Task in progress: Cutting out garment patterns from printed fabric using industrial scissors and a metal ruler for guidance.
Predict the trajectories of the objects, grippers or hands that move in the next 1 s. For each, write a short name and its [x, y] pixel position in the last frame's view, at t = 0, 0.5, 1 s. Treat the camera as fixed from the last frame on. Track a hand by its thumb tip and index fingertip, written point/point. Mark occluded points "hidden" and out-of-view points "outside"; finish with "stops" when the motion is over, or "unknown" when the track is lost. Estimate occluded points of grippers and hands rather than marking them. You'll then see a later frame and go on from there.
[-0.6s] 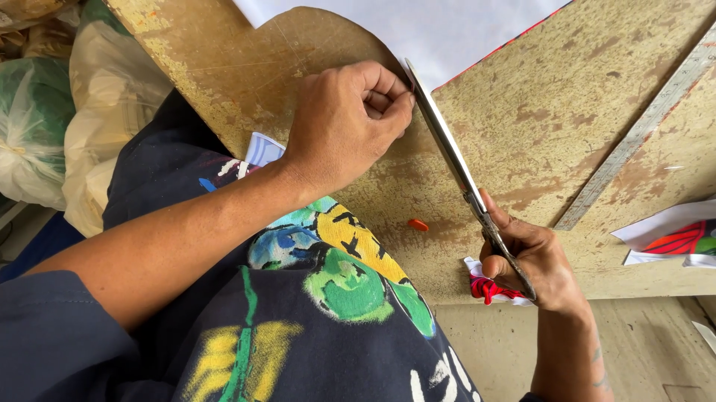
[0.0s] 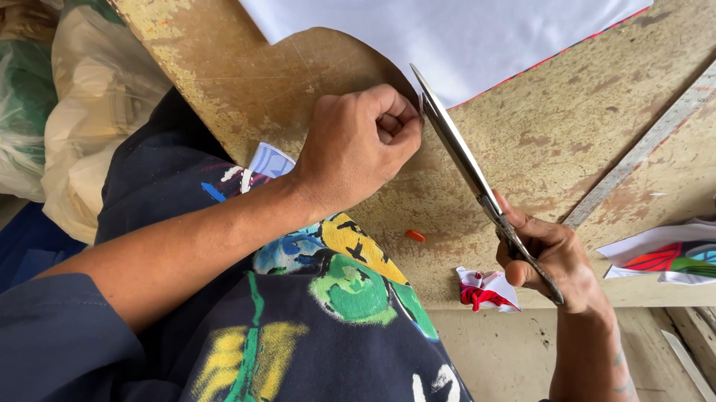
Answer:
large metal scissors: [489, 203] [503, 196] [520, 171]
white fabric piece with red edge: [447, 39] [444, 31] [437, 14]
right hand: [510, 280]/[494, 202] [529, 269]/[508, 189] [553, 239]/[524, 169]

